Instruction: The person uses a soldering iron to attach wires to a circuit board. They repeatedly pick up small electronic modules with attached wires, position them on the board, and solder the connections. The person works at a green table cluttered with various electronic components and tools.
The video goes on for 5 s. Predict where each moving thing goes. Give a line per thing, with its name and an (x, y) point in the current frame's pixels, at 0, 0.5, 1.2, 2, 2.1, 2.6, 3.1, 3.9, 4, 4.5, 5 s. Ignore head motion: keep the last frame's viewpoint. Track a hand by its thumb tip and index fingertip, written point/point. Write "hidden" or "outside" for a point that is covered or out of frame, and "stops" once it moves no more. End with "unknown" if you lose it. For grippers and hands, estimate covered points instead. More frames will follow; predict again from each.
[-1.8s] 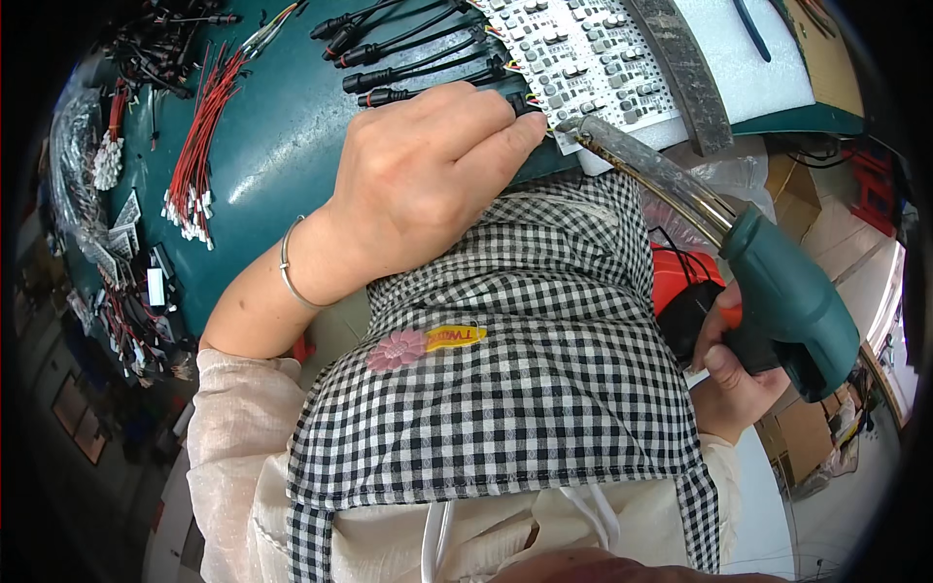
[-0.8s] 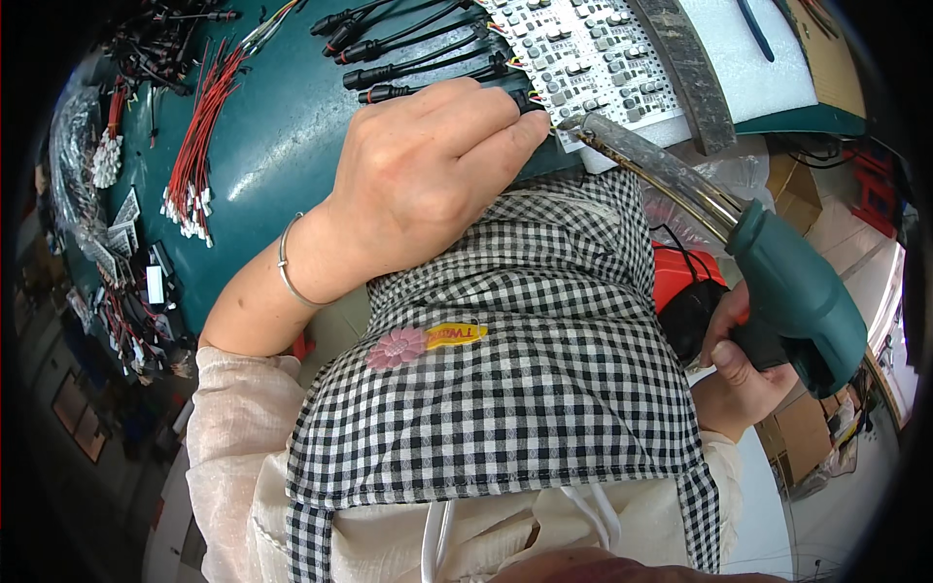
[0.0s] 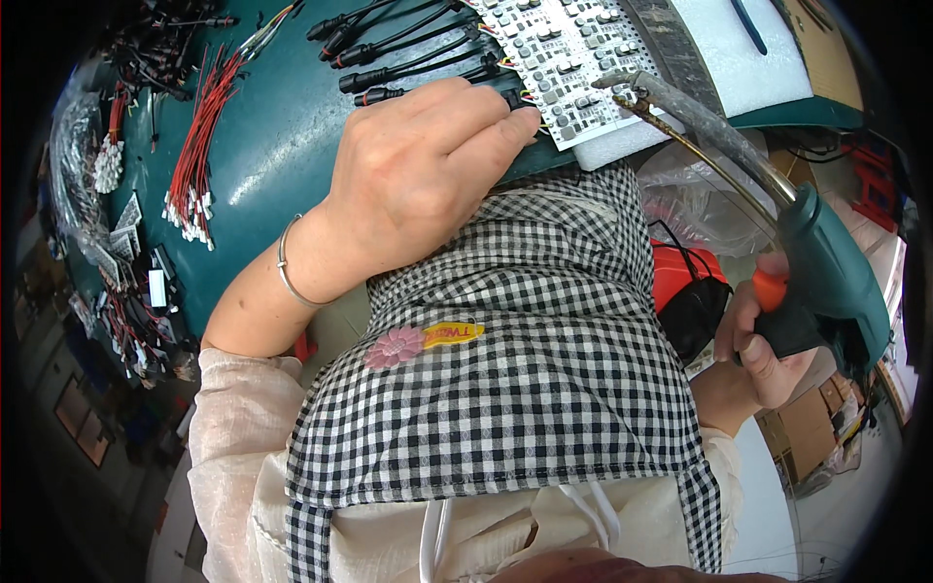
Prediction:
green soldering gun: (813, 240) (797, 267) (797, 260) (790, 260) (788, 263) (790, 267) (767, 280) (731, 274) (724, 276) (724, 279) (754, 277)
short black connector cable: hidden hidden (495, 125) (514, 129) (515, 129) (513, 124) (500, 142) (498, 147) stops
left hand: (505, 140)/(527, 118) (520, 136)/(498, 122) (518, 137)/(527, 106) (528, 133)/(525, 109) (526, 132)/(522, 108) (526, 132)/(517, 107) (523, 131)/(527, 111) stops
right hand: (753, 341)/(769, 238) (739, 366)/(755, 264) (743, 358)/(756, 261) (736, 355)/(753, 260) (734, 356)/(754, 259) (734, 359)/(754, 264) (708, 367)/(732, 282) (673, 343)/(702, 298) (672, 342)/(698, 303) (673, 333)/(695, 313) (683, 339)/(717, 281)

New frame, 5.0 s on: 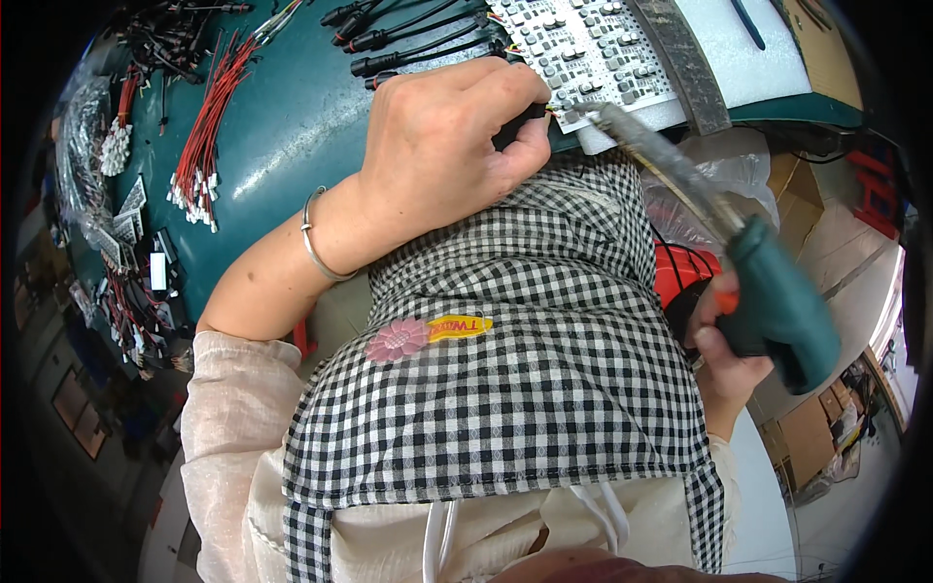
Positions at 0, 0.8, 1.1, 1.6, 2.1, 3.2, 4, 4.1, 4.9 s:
green soldering gun: (761, 265) (779, 247) (778, 249) (774, 265) (754, 271) (715, 274) (782, 258) (786, 253) (783, 106)
short black connector cable: (509, 131) (486, 111) hidden hidden hidden hidden hidden hidden (471, 153)
left hand: (530, 115)/(540, 99) (522, 118)/(531, 94) (505, 116)/(541, 101) (500, 126)/(546, 119) (507, 130)/(551, 123) (497, 134)/(549, 125) (497, 142)/(549, 127) (499, 142)/(549, 127) outside
right hand: (692, 328)/(724, 271) (720, 330)/(742, 245) (717, 332)/(738, 247) (710, 346)/(730, 263) (696, 347)/(722, 275) (664, 324)/(684, 302) (715, 322)/(750, 237) (715, 319)/(751, 235) (725, 191)/(773, 144)

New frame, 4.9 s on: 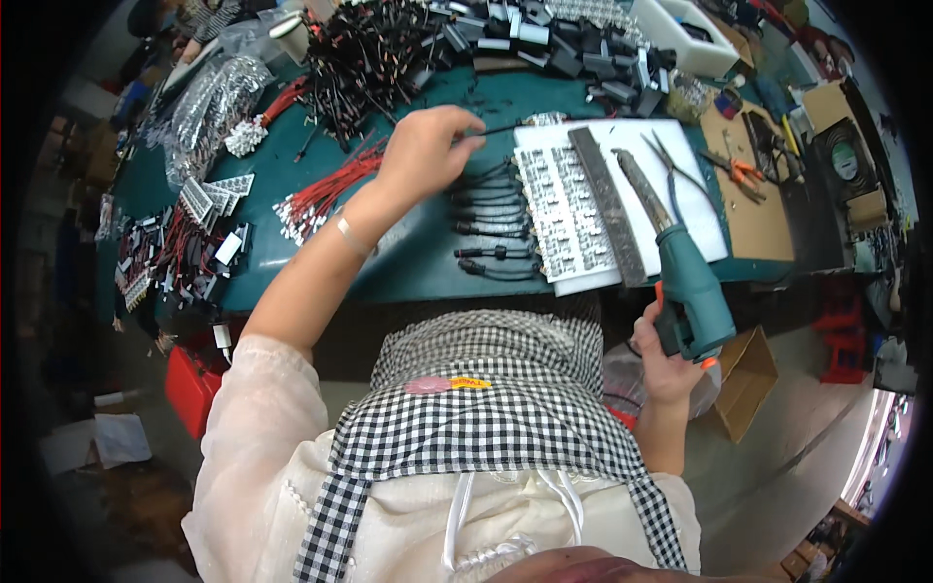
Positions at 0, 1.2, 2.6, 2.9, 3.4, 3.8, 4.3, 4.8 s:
green soldering gun: (681, 262) (632, 145) (687, 127) (710, 157) (680, 175) (675, 170) (669, 160) (648, 151)
black rectangular module housing: hidden (534, 215) (622, 233) (625, 247) (601, 249) (598, 247) (595, 237) (564, 225)
red and black wire with white plug: hidden hidden (375, 218) (408, 204) (502, 233) (500, 224) (502, 225) (516, 216)
left hand: (476, 139)/(477, 126) (505, 249)/(506, 226) (369, 233)/(360, 214) (400, 211)/(397, 208) (529, 239)/(526, 240) (533, 231)/(530, 231) (530, 231)/(529, 233) (557, 215)/(567, 187)
right hand: (640, 323)/(672, 287) (506, 259)/(590, 175) (615, 232)/(667, 174) (627, 255)/(679, 191) (611, 253)/(648, 206) (612, 249)/(642, 202) (608, 242)/(638, 196) (577, 249)/(616, 184)

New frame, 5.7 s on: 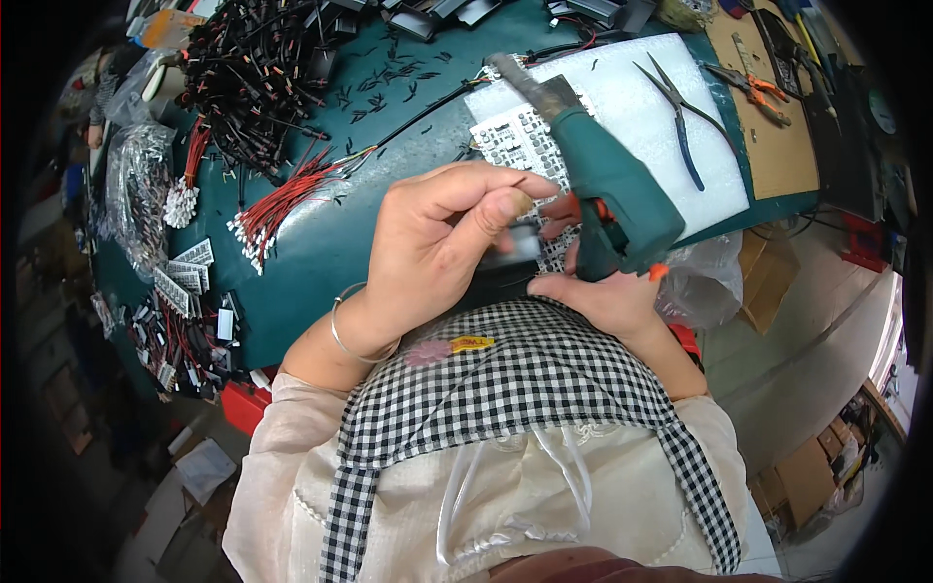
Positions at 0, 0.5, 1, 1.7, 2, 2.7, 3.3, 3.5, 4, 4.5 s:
green soldering gun: (595, 157) (636, 105) (626, 96) (658, 188) (637, 195) (611, 187) (638, 169) (645, 165) (640, 172) (624, 174)
red and black wire with white plug: (516, 187) (511, 217) (506, 215) (455, 148) (457, 148) (463, 149) (465, 142) (465, 145) (457, 145) (450, 146)
left hand: (519, 194)/(537, 184) (536, 206)/(537, 204) (531, 214)/(536, 196) (459, 144)/(449, 140) (459, 146)/(451, 143) (462, 148)/(457, 143) (462, 148)/(457, 142) (463, 146)/(456, 141) (458, 140)/(458, 134) (465, 141)/(454, 141)
right hand: (535, 275)/(567, 194) (564, 219)/(594, 145) (564, 210)/(589, 136) (629, 272)/(636, 215) (610, 277)/(620, 231) (592, 279)/(606, 229) (613, 254)/(633, 202) (620, 252)/(641, 195) (615, 269)/(633, 206) (601, 258)/(622, 211)

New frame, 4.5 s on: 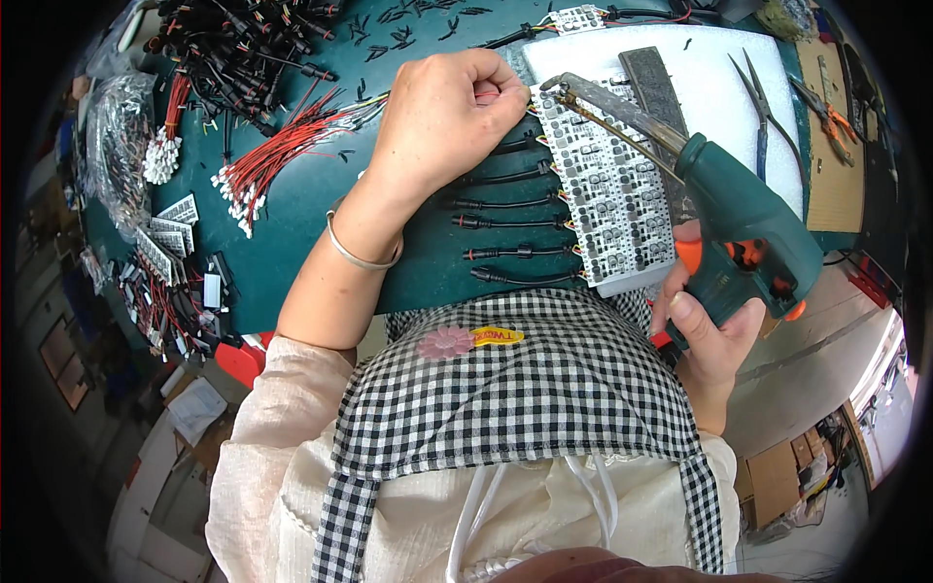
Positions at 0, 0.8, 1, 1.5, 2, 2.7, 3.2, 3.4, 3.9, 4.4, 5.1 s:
green soldering gun: (720, 182) (702, 177) (753, 178) (778, 201) (823, 230) (825, 210) (785, 204) (785, 188) (805, 199) (812, 194) (798, 185)
red and black wire with white plug: (487, 93) (494, 97) (493, 96) (473, 99) (453, 103) stops
black rectangular module housing: hidden hidden hidden hidden outside (649, 219) (656, 261) (658, 255) (675, 259) (682, 262) (664, 268)
red and black wire with white plug: hidden hidden hidden hidden hidden hidden hidden hidden (239, 201) (406, 178) (540, 247)
left hand: (516, 91)/(499, 90) (518, 92)/(506, 94) (517, 93)/(504, 95) (523, 104)/(511, 103) outside (609, 261)/(613, 222) (321, 174)/(310, 170) (271, 186)/(262, 187) (223, 214)/(224, 217) (410, 204)/(397, 185) (578, 252)/(572, 258)
right hand: (681, 284)/(701, 221) (667, 284)/(681, 233) (702, 287)/(718, 212) (722, 311)/(728, 224) (750, 326)/(764, 234) (646, 275)/(755, 187) (628, 288)/(730, 200) (636, 288)/(732, 191) (655, 289)/(749, 194) (661, 299)/(750, 189) (678, 297)/(739, 186)

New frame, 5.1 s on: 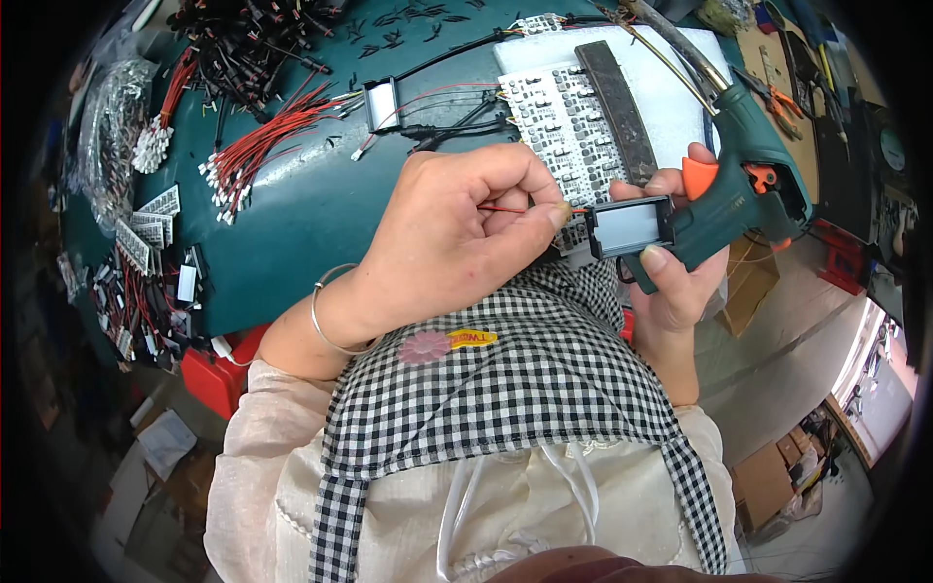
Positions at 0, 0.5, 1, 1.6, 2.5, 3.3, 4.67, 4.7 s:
green soldering gun: (745, 128) (735, 128) (726, 126) (707, 121) (702, 181) (677, 190) (711, 173) (709, 174)
black rectangular module housing: (630, 226) (625, 224) (622, 229) (586, 232) hidden hidden hidden hidden
red and black wire with white plug: (506, 210) (510, 219) (509, 214) (550, 224) (475, 106) (484, 109) (468, 107) (468, 107)
left hand: (544, 212)/(539, 218) (545, 223)/(541, 226) (544, 216)/(540, 218) (565, 225)/(582, 186) (495, 107)/(480, 104) (500, 117)/(488, 112) (500, 106)/(492, 102) (498, 105)/(493, 101)
right hand: (648, 247)/(692, 146) (648, 246)/(687, 147) (648, 251)/(675, 147) (599, 255)/(655, 146) (678, 290)/(675, 208) (645, 289)/(657, 237) (680, 283)/(691, 211) (679, 283)/(691, 210)

